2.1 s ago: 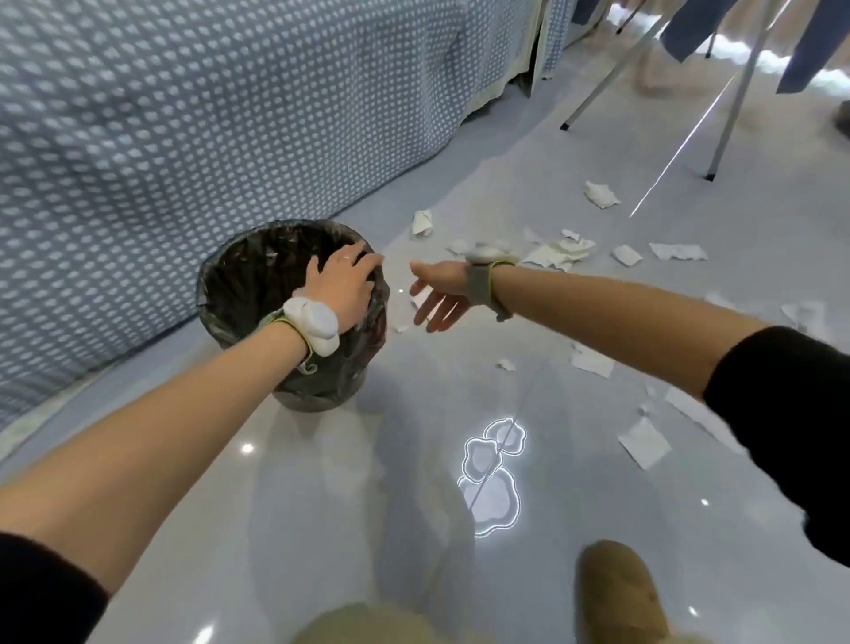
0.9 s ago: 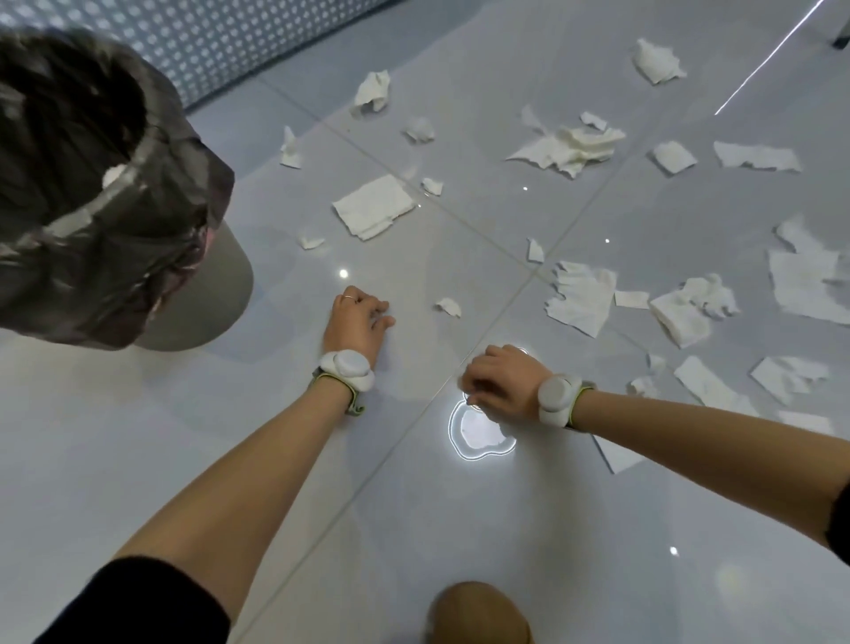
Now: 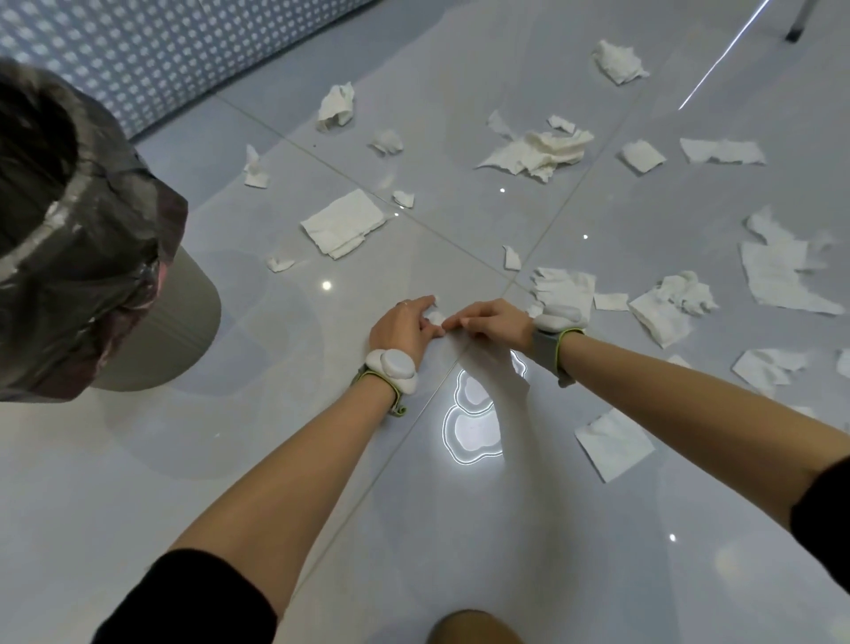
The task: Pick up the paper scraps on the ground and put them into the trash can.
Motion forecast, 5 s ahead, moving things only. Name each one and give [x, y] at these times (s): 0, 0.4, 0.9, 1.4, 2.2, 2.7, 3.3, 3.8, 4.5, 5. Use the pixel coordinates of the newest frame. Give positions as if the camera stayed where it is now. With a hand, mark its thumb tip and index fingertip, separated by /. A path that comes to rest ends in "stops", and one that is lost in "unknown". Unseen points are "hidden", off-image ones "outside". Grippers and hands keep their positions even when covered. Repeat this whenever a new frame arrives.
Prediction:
trash can with black liner: [86, 239] [86, 239] [86, 239] [86, 239] [86, 239] [86, 239] [86, 239] [86, 239] [86, 239] [112, 246]
tiny paper scrap: [434, 316] [446, 311] [451, 298] hidden hidden hidden hidden hidden hidden hidden
folded white tissue: [343, 223] [343, 223] [343, 223] [343, 223] [343, 223] [347, 213] [424, 255] [351, 55] hidden hidden
tiny paper scrap: [511, 259] [511, 259] [511, 259] [511, 259] [511, 259] [492, 279] [453, 261] hidden hidden hidden
left hand: [442, 325]/[435, 294] [446, 313]/[446, 275] [449, 298]/[461, 308] [586, 312]/[552, 285] [504, 262]/[505, 259] [340, 235]/[346, 199] [447, 255]/[441, 251] [368, 70]/[351, 89] [41, 143]/[1, 54] [114, 117]/[60, 83]
right hand: [467, 323]/[446, 326] [529, 326]/[514, 327] [589, 336]/[573, 337] [625, 359]/[609, 358] [590, 317]/[579, 319] [503, 287]/[489, 287] [453, 266]/[450, 265] [383, 99]/[356, 82] [349, 242]/[335, 230] [258, 246]/[262, 249]

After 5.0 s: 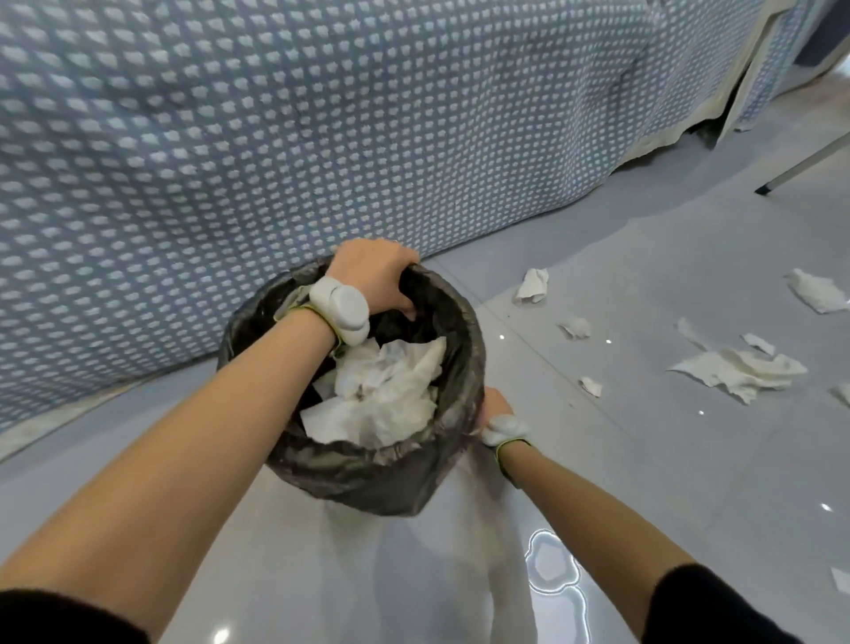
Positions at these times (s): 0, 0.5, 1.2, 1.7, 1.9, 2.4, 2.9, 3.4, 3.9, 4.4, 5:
trash can with black liner: [356, 385] [356, 399] [357, 387] [357, 384] [356, 385] [385, 403] [458, 455] [643, 523] [675, 536] stops
tiny paper scrap: [591, 386] [591, 386] [597, 388] [602, 389] [584, 380] [501, 339] hidden hidden hidden hidden hidden
left hand: [419, 306]/[400, 282] [423, 311]/[400, 286] [428, 315]/[403, 282] [430, 318]/[404, 284] [429, 317]/[401, 284] [451, 337]/[424, 303] [514, 366]/[490, 332] [729, 460]/[687, 408] [771, 476]/[743, 426] [772, 478]/[747, 427] [772, 478]/[737, 420]
right hand: [459, 406]/[459, 408] [471, 336]/[472, 332] [583, 382]/[599, 392] [589, 386]/[596, 392] [567, 398]/[577, 404] [505, 286]/[496, 300] [624, 391]/[549, 361] outside outside outside outside

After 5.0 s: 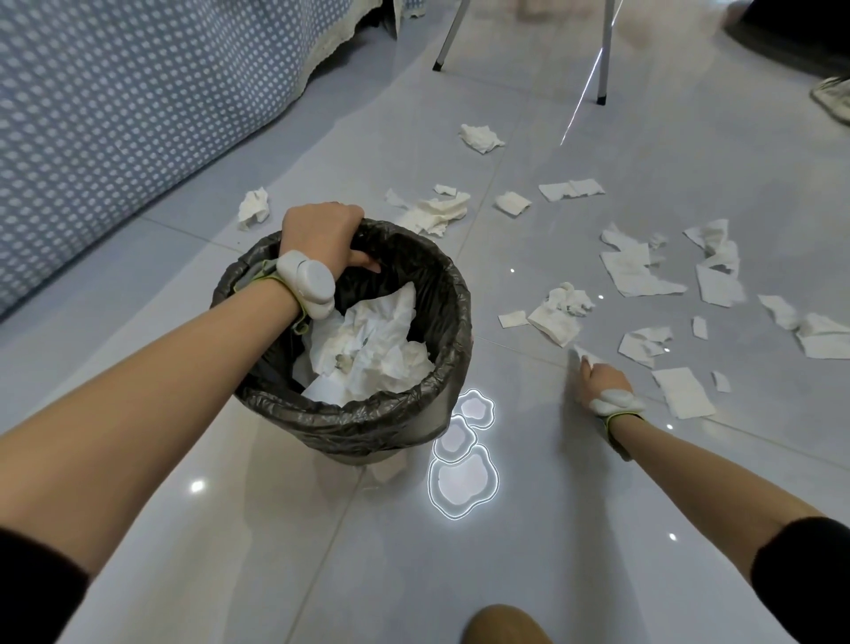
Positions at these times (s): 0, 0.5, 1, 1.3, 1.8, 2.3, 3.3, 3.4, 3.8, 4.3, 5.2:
trash can with black liner: [348, 340] [351, 341] [352, 343] [366, 346] [452, 341] [464, 335] [468, 338] [471, 340] [465, 340] stops
long paper strip: [588, 357] [447, 207] hidden hidden hidden hidden hidden hidden hidden hidden hidden
rectangular paper piece: [684, 392] [684, 392] [684, 392] [684, 392] [690, 379] [652, 344] [539, 240] [493, 271] [443, 331] hidden hidden
left hand: [381, 267]/[344, 237] [383, 267]/[345, 237] [371, 243]/[349, 239] [399, 272]/[362, 243] [475, 270]/[440, 242] [491, 264]/[455, 235] [482, 248]/[458, 237] [471, 226]/[464, 237] [495, 261]/[469, 229] [602, 241]/[539, 250] [591, 234]/[534, 250]
right hand: [588, 355]/[587, 384] [452, 199]/[436, 221] [398, 224]/[351, 266] [533, 259]/[532, 239] [658, 382]/[687, 356] [689, 364]/[712, 358] [550, 206]/[535, 203] [515, 242]/[486, 242] [633, 258]/[625, 248] [633, 358]/[647, 323] [569, 299]/[575, 281]

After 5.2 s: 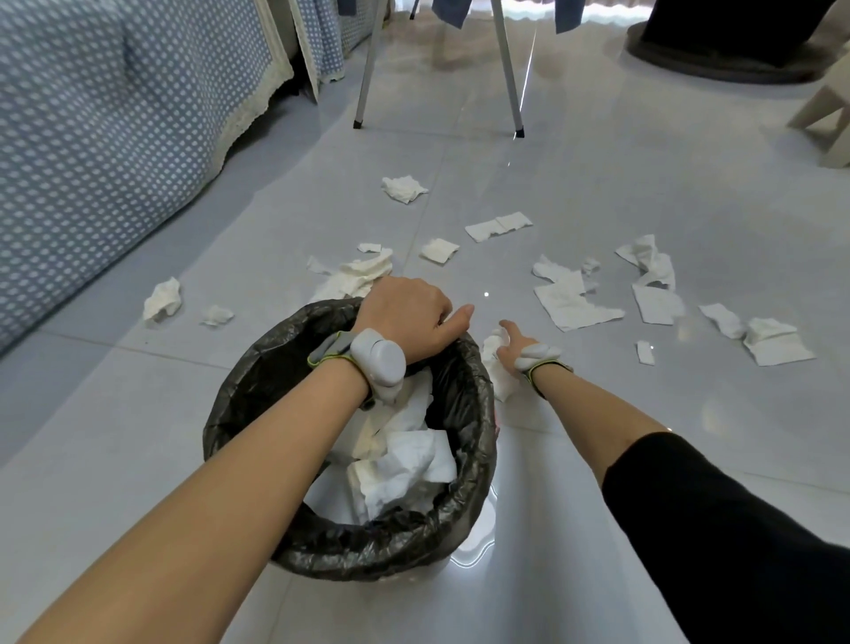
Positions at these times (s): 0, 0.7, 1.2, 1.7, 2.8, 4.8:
trash can with black liner: [352, 441] [352, 446] [324, 460] [321, 460] [298, 469] [307, 457]
crumpled tissue: [497, 344] [508, 276] [332, 407] hidden hidden hidden
flat folded paper piece: [502, 378] [502, 378] [502, 378] [502, 378] [477, 366] hidden
left hand: [471, 306]/[422, 326] [464, 302]/[415, 333] [393, 295]/[380, 329] [391, 269]/[364, 282] [387, 286]/[354, 312] [368, 312]/[360, 321]
right hand: [501, 349]/[506, 327] [490, 246]/[494, 265] [361, 283]/[317, 360] [561, 415]/[563, 398] [487, 364]/[484, 358] [344, 313]/[294, 319]

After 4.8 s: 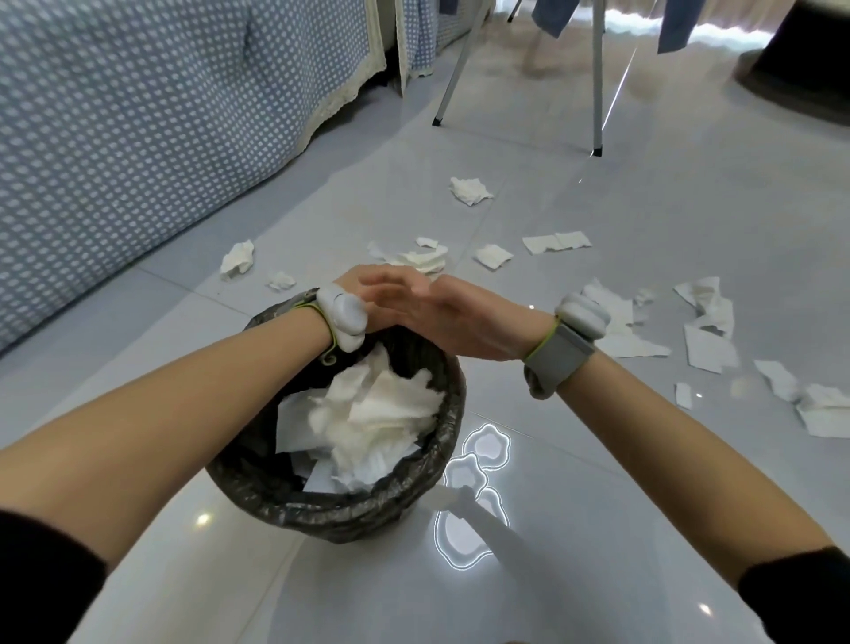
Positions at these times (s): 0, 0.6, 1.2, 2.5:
trash can with black liner: [340, 418] [340, 415] [337, 414] [508, 356]
left hand: [417, 301]/[407, 308] [438, 287]/[400, 304] [438, 289]/[398, 306] [571, 232]/[530, 254]
right hand: [401, 298]/[356, 295] [538, 395]/[552, 388] [500, 290]/[501, 291] [680, 394]/[689, 379]

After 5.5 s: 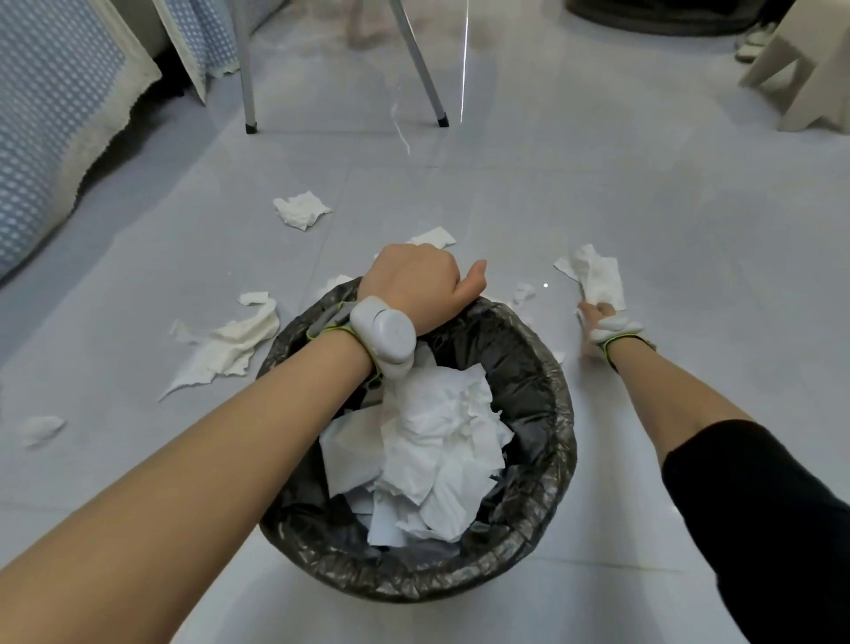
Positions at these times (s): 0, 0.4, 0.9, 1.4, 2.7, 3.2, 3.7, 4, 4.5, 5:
trash can with black liner: [418, 441] [416, 436] [414, 449] [416, 447] [131, 503] [200, 458] [307, 402] [306, 402] [308, 401] [315, 401]
twisted tissue piece: [594, 276] [594, 276] [594, 276] [596, 301] hidden hidden hidden hidden hidden hidden
large torn tissue: [498, 341] [498, 341] [498, 341] [498, 341] [498, 341] [498, 341] [500, 346] [482, 357] [518, 306] [512, 335]
left hand: [480, 256]/[429, 295] [481, 257]/[429, 296] [479, 266]/[426, 303] [480, 267]/[429, 304] [150, 341]/[55, 350] [184, 331]/[83, 343] [289, 295]/[225, 306] [284, 300]/[226, 313] [286, 300]/[234, 316] [287, 299]/[242, 320]
right hand: [576, 316]/[588, 304] [591, 350]/[588, 346] [595, 341]/[616, 301] [611, 310]/[600, 325] [244, 252]/[222, 277] [426, 279]/[406, 270] [491, 374]/[472, 303] [478, 354]/[473, 351] [527, 315]/[520, 298] [529, 335]/[520, 328]

